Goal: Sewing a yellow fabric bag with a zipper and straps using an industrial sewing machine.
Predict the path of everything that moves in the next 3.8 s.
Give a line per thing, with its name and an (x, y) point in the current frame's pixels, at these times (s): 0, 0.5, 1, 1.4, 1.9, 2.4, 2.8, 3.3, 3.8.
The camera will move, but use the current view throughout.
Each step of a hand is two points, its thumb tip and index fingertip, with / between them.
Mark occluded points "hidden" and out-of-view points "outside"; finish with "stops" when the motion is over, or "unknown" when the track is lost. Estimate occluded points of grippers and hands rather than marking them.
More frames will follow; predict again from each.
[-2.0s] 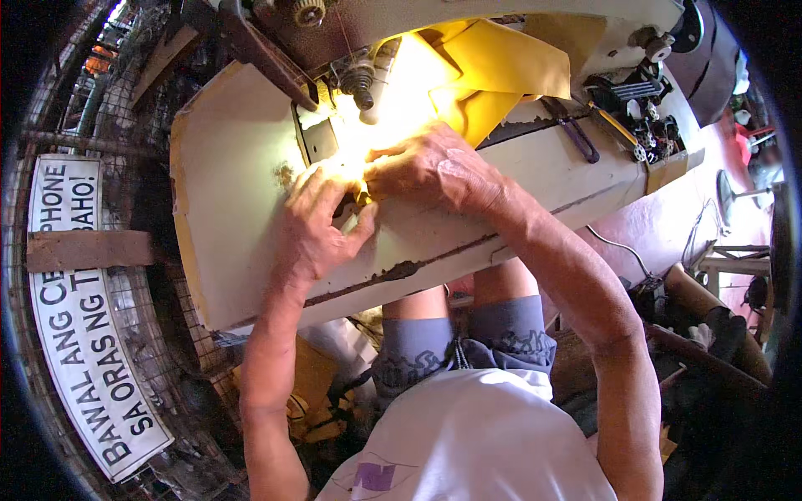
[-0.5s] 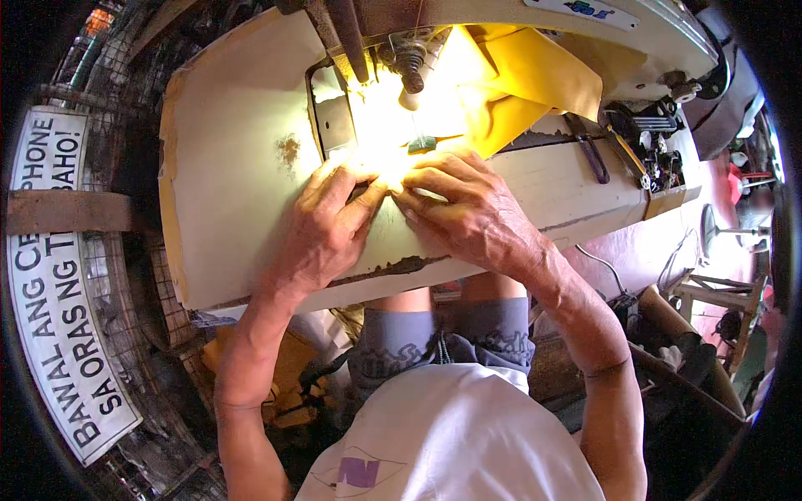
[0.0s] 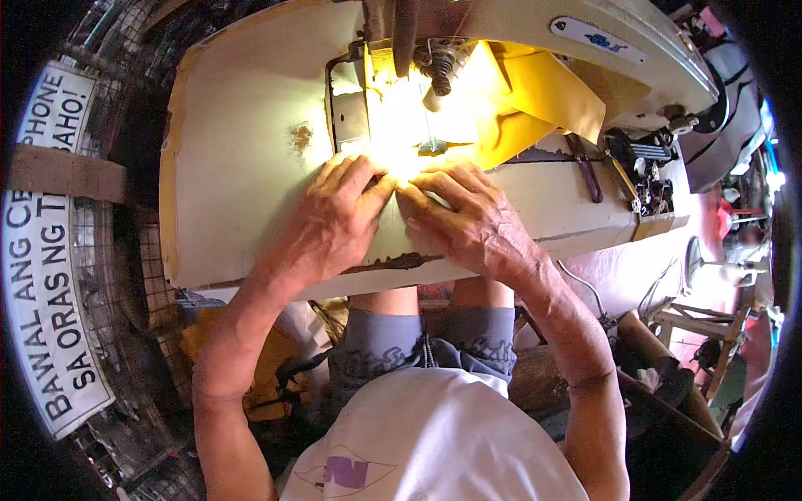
left hand: (374, 208)/(391, 182) (381, 176)/(384, 156) (386, 182)/(384, 167) (383, 182)/(380, 167) (389, 191)/(395, 160) (382, 172)/(388, 144) (365, 171)/(379, 145) (364, 155)/(376, 135) (367, 142)/(376, 118)
right hand: (421, 225)/(409, 190) (423, 224)/(411, 190) (427, 227)/(409, 190) (421, 224)/(412, 191) (423, 225)/(413, 191) (421, 201)/(407, 165) (418, 198)/(406, 162) (423, 175)/(409, 141) (459, 188)/(453, 154)

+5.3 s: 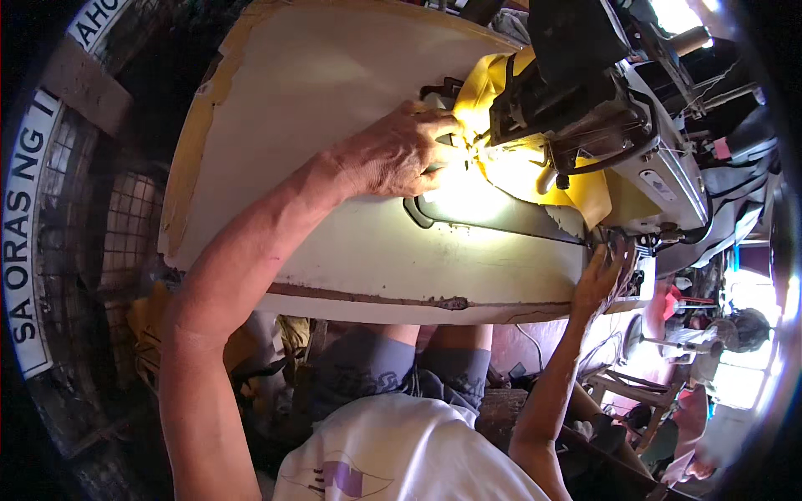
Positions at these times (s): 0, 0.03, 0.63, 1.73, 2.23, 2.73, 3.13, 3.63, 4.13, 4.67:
yellow fabric bag with zipper and straps: (520, 169) (519, 168) (516, 165) (521, 180) (393, 6) (358, 98) (333, 98) (321, 122) (284, 137) (278, 160)
left hand: (446, 174)/(462, 157) (446, 173)/(462, 156) (451, 157)/(467, 149) (488, 54)/(475, 56) outside (319, 206)/(316, 191) (444, 164)/(462, 142) (437, 175)/(457, 145) (400, 170)/(422, 147) (373, 183)/(398, 160)
right hand: (604, 245)/(619, 236) (604, 246)/(620, 236) (614, 255)/(630, 247) (605, 259)/(624, 248) (603, 259)/(624, 247) (718, 200)/(725, 193) (674, 254)/(678, 248) (687, 217)/(697, 213) (687, 179)/(691, 164) (687, 173)/(687, 165)

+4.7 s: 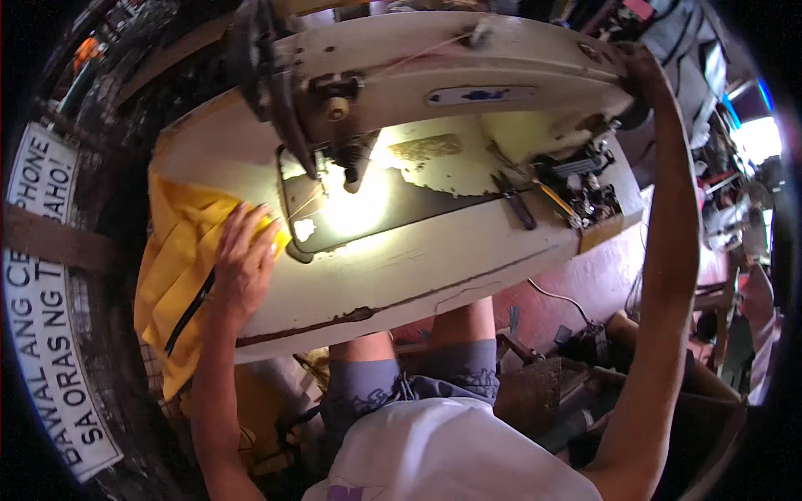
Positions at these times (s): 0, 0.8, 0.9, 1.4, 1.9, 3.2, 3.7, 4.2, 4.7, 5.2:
yellow fabric bag with zipper and straps: (190, 263) (172, 280) (172, 280) (172, 280) (172, 280) (172, 280) (172, 280) (172, 280) (176, 304) (177, 307)
dark-handled thread snips: (515, 202) (489, 196) (415, 215) (308, 222) (503, 213) (508, 220) stops
left hand: (271, 244)/(280, 218) (309, 207)/(301, 204) (313, 203)/(302, 200) (313, 194)/(305, 195) (316, 208)/(316, 200) (324, 201)/(325, 172) (302, 167)/(298, 165) (266, 100)/(264, 117) (259, 356)/(219, 333) (156, 407)/(153, 396)
right hand: (609, 53)/(607, 45) (498, 212)/(489, 193) (440, 227)/(422, 204) (330, 230)/(321, 210) (497, 212)/(512, 190) (646, 78)/(647, 65) (634, 81)/(623, 56) (558, 147)/(566, 98) (287, 312)/(255, 267) (272, 315)/(256, 286)

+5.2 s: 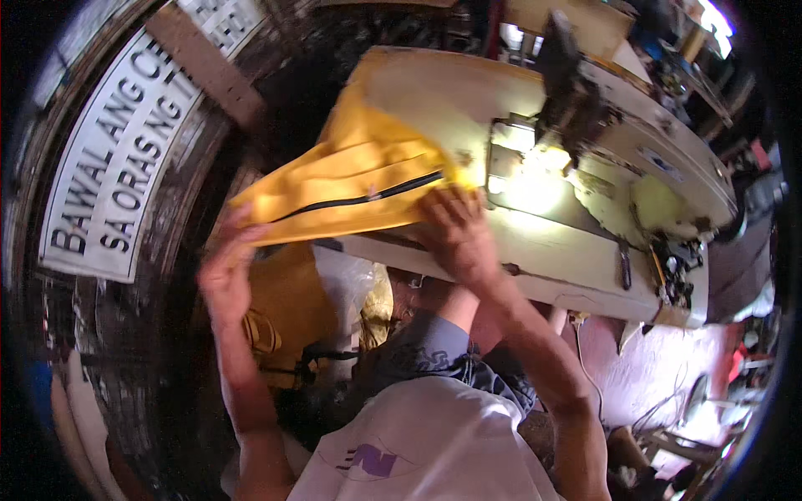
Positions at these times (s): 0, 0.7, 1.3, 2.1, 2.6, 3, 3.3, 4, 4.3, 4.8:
yellow fabric bag with zipper and straps: (357, 173) (415, 253) (425, 262) (426, 256) (425, 258) (425, 256) (424, 259) (427, 254) (424, 252) (424, 248)
left hand: (252, 244)/(260, 231) (496, 159)/(510, 142) (501, 172)/(519, 143) (512, 158)/(520, 119) (489, 178)/(495, 140) (504, 190)/(511, 177) stops
right hand: (420, 236)/(424, 205) (463, 332)/(465, 335) (503, 247)/(507, 217) (501, 245)/(511, 217) (503, 240)/(513, 211) (505, 237)/(513, 204) (506, 234)/(512, 202) stops

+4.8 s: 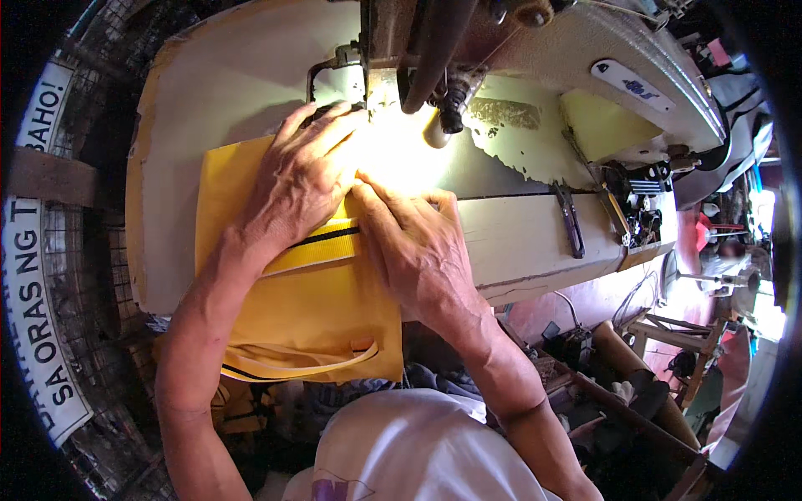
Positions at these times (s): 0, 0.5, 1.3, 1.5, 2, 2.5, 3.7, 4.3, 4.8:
yellow fabric bag with zipper and straps: (301, 257) (303, 271) (301, 261) (297, 253) (292, 234) (288, 214) (270, 171) (267, 152) (267, 141)
left hand: (348, 166)/(360, 140) (366, 201)/(360, 167) (372, 236)/(355, 182) (370, 225)/(354, 177) (367, 191)/(366, 140) (369, 202)/(363, 144) (375, 221)/(360, 179) (379, 233)/(367, 185) (373, 239)/(368, 196)
right hand: (369, 239)/(364, 186) (404, 187)/(402, 151) (400, 187)/(395, 157) (401, 188)/(393, 155) (402, 186)/(396, 157) (400, 187)/(393, 160) (404, 186)/(397, 154) stops

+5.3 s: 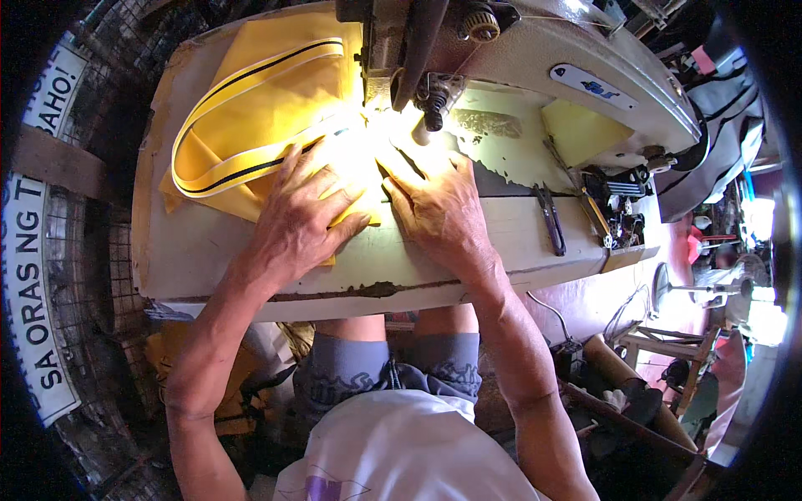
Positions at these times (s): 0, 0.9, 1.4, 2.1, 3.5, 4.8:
yellow fabric bag with zipper and straps: (273, 123) (268, 81) (270, 70) (268, 74) (171, 177) (170, 169)
dark-handled thread snips: (550, 220) (550, 220) (550, 220) (550, 220) (374, 204) (307, 157)
left hand: (365, 216)/(362, 183) (353, 157)/(359, 131) (350, 114)/(348, 64) (366, 138)/(378, 110) (269, 147)/(266, 135) (283, 165)/(275, 155)
right hand: (390, 188)/(386, 162) (448, 198)/(442, 176) (657, 218)/(668, 198) (707, 146)/(702, 138) (387, 224)/(378, 194) (298, 159)/(316, 153)

